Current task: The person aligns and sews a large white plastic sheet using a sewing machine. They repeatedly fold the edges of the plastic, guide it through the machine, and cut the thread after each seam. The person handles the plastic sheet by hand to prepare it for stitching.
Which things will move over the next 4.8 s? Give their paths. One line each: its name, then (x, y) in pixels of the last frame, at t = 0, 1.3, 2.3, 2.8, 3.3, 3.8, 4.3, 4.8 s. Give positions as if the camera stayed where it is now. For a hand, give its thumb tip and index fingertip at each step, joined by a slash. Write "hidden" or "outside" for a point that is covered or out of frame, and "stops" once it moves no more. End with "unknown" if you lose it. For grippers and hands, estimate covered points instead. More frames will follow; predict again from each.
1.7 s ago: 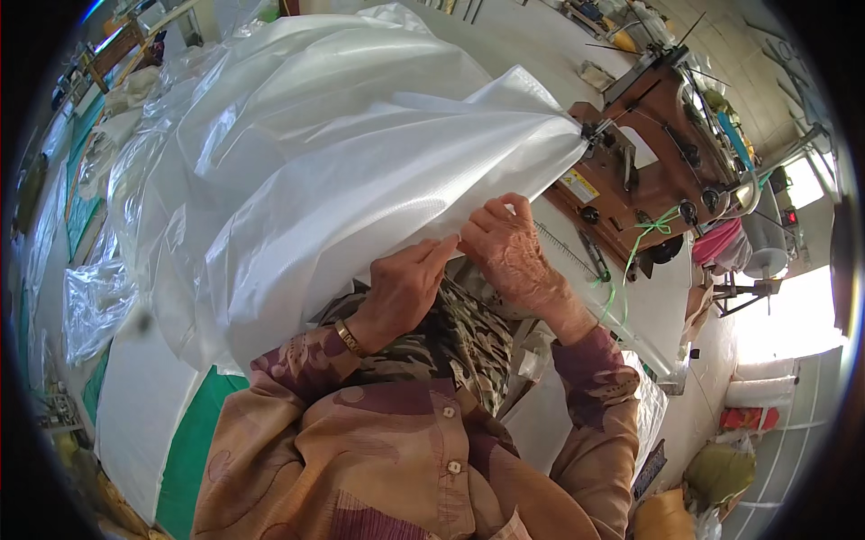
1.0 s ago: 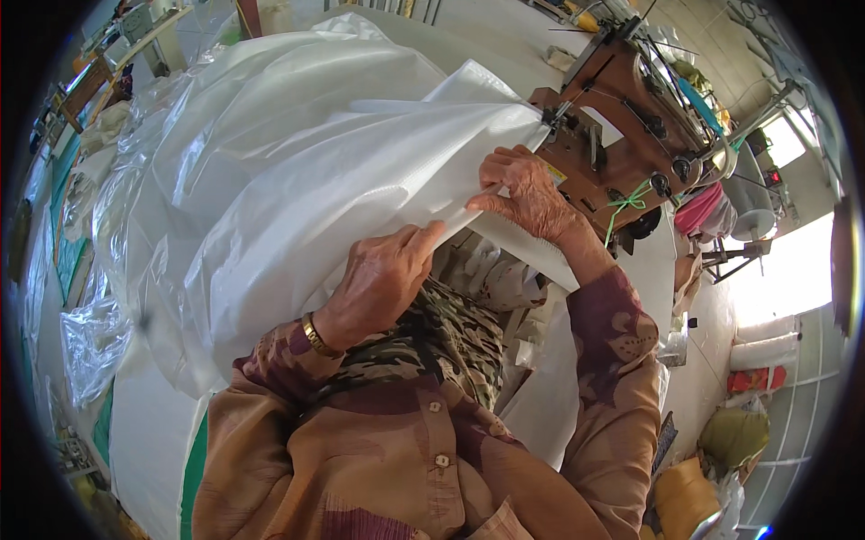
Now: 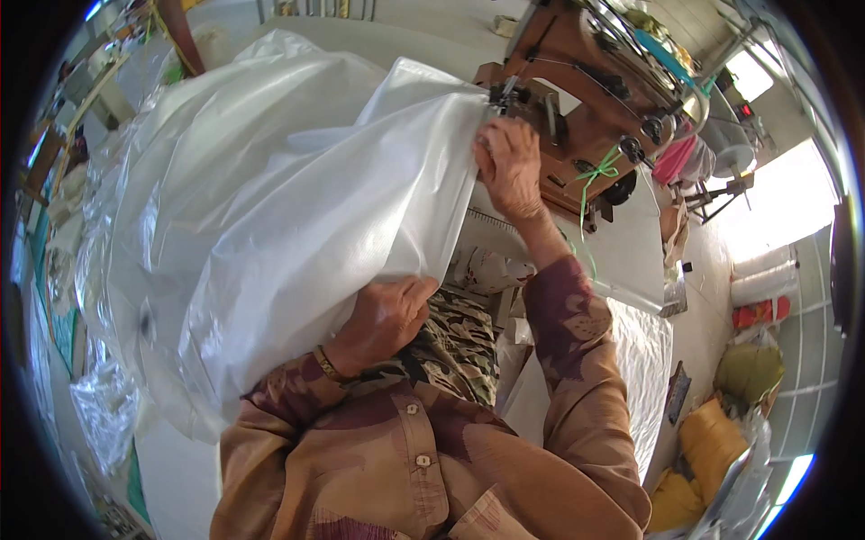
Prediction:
large white plastic sheet: (291, 209) (318, 167) (283, 186) (292, 218) (306, 232) (307, 248) (293, 243) (288, 241)
left hand: (416, 302)/(435, 284) (439, 251)/(443, 215) (218, 215)/(210, 193) (289, 329)/(278, 301) (239, 347)/(233, 303) (376, 387)/(373, 346) (361, 317)/(355, 284) (350, 297)/(348, 288)
right hand: (475, 148)/(484, 133) (481, 156)/(487, 125) (413, 295)/(408, 291) (471, 295)/(480, 296) (334, 442)/(306, 425) (332, 427)/(330, 407) (375, 337)/(382, 328) (346, 368)/(344, 335)

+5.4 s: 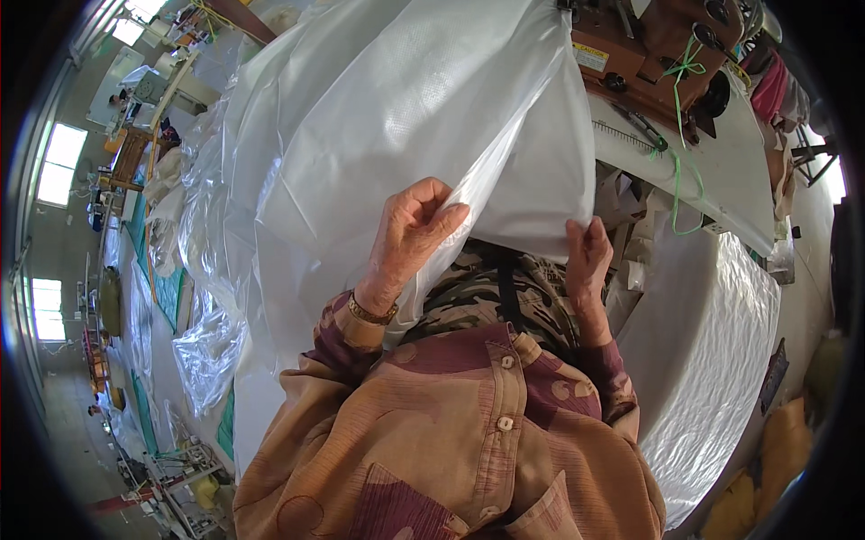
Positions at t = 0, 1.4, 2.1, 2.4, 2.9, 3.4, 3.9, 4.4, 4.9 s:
large white plastic sheet: (372, 155) (385, 90) (376, 156) (367, 174) (356, 179) (346, 186) (350, 186) (354, 151) (398, 81)
left hand: (464, 203)/(456, 210) (411, 177)/(414, 163) (476, 219)/(472, 216) (472, 220)/(473, 210) (482, 209)/(480, 201) (463, 209)/(466, 183) (461, 204)/(471, 184) (474, 215)/(483, 202) (511, 193)/(513, 189)
right hand: (566, 226)/(570, 226) (359, 175)/(355, 148) (499, 186)/(497, 176) (495, 186)/(490, 177) (490, 193)/(487, 189) (499, 166)/(492, 165) (521, 127)/(530, 116) (546, 56)/(547, 37) (560, 68)/(561, 50)

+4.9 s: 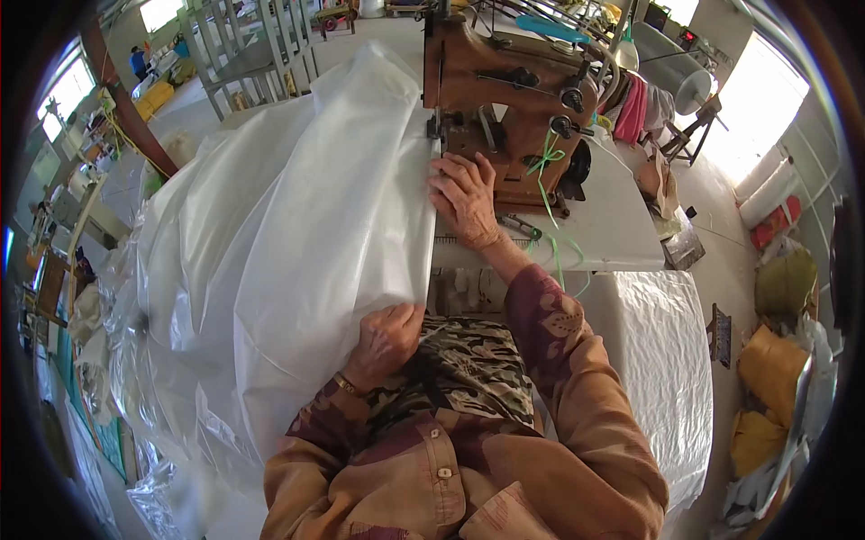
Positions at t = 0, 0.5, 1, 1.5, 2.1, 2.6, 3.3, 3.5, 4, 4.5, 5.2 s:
large white plastic sheet: (297, 243) (296, 211) (270, 265) (278, 259) (280, 284) (274, 297) (279, 310) (277, 308) (278, 302) (283, 306) (277, 296)
left hand: (415, 323)/(416, 320) (419, 219)/(417, 222) (405, 322)/(383, 291) (304, 401)/(299, 392) (299, 468)/(259, 444) (277, 454)/(266, 440) (357, 375)/(343, 360) (379, 346)/(374, 344) (358, 330)/(365, 330) (372, 332)/(372, 338) (351, 320)/(354, 325)
right hand: (434, 197)/(433, 180) (433, 194)/(431, 177) (436, 198)/(438, 172) (466, 242)/(465, 221) (387, 347)/(381, 348) (360, 382)/(351, 414) (371, 413)/(380, 411) (372, 413)/(377, 399) (383, 330)/(377, 346) (390, 312)/(392, 266) (400, 239)/(376, 248)

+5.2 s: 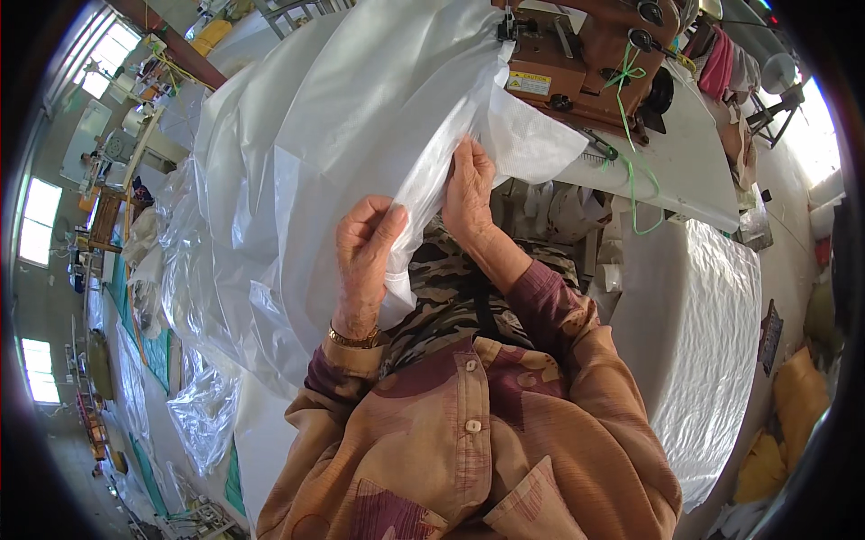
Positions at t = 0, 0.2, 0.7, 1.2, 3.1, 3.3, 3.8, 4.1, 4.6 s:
large white plastic sheet: (327, 182) (325, 182) (329, 191) (311, 213) (283, 147) (315, 116) (323, 199) (327, 225) (334, 230)
left hand: (402, 207)/(405, 214) (417, 220)/(417, 224) (424, 224)/(423, 229) (434, 226)/(432, 229) (365, 147)/(353, 157) (416, 153)/(402, 155) (440, 256)/(444, 239) (457, 267)/(456, 251) (436, 262)/(463, 246)
right hand: (466, 136)/(440, 144) (442, 139)/(420, 150) (571, 160)/(590, 149) (535, 192)/(543, 187) (444, 140)/(463, 123) (403, 154)/(413, 140) (477, 205)/(470, 192) (476, 239)/(457, 224) (488, 240)/(466, 225)

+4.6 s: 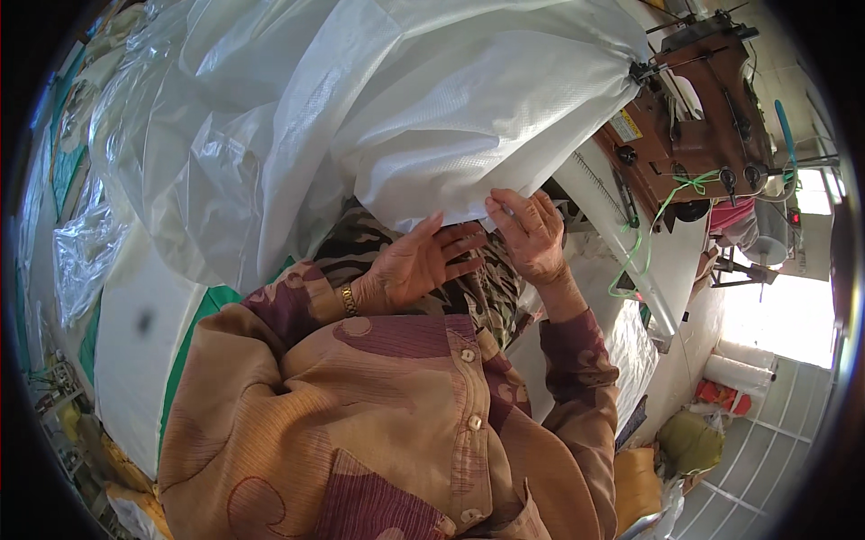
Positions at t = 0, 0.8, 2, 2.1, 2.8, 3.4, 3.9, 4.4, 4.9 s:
large white plastic sheet: (345, 115) (337, 77) (345, 73) (344, 77) (341, 82) (318, 103) (325, 102) (318, 106) (309, 112)
left hand: (439, 215)/(467, 212) (429, 215)/(440, 185) (467, 198)/(470, 178) (468, 197)/(470, 179) (469, 192)/(473, 177) (467, 192)/(474, 182) (474, 190)/(473, 184) (473, 191)/(477, 181) (475, 189)/(477, 174)
right hand: (500, 224)/(492, 199) (486, 210)/(483, 189) (493, 222)/(489, 204) (493, 223)/(489, 205) (495, 210)/(495, 194) (505, 211)/(488, 187) (504, 217)/(492, 200) (498, 214)/(489, 203) (493, 209)/(484, 192)

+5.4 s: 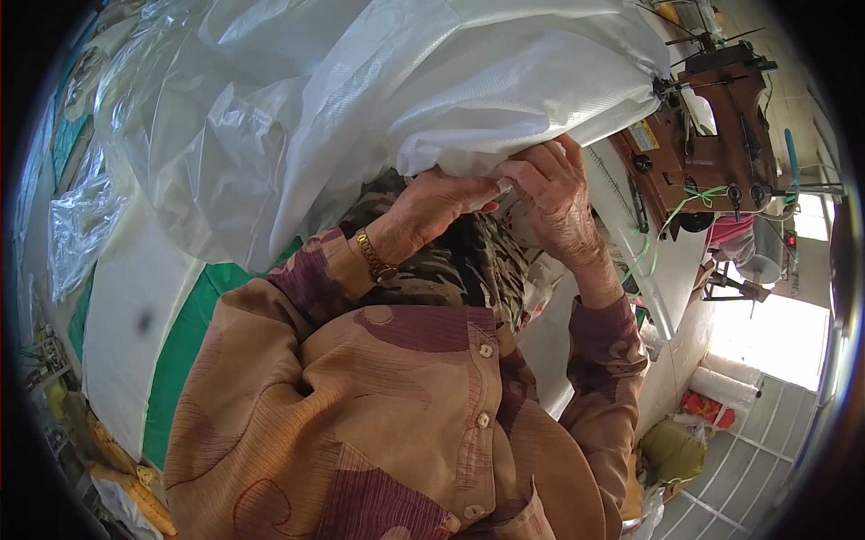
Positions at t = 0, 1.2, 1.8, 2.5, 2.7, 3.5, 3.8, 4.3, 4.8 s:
large white plastic sheet: (345, 92) (349, 92) (347, 94) (342, 98) (342, 98) (373, 85) (402, 72) (410, 58) (407, 55)
left hand: (496, 182)/(499, 164) (493, 187)/(501, 166) (497, 185)/(501, 166) (499, 183)/(498, 164) (501, 188)/(500, 166) (492, 197)/(499, 199) (508, 293)/(543, 250) (504, 206)/(522, 192) (502, 218)/(513, 214)
right hand: (515, 180)/(508, 169) (523, 199)/(520, 175) (536, 205)/(529, 188) (536, 200)/(529, 186) (535, 191)/(525, 177) (522, 208)/(519, 191) (523, 217)/(525, 201) (522, 227)/(529, 213) (567, 196)/(571, 179)

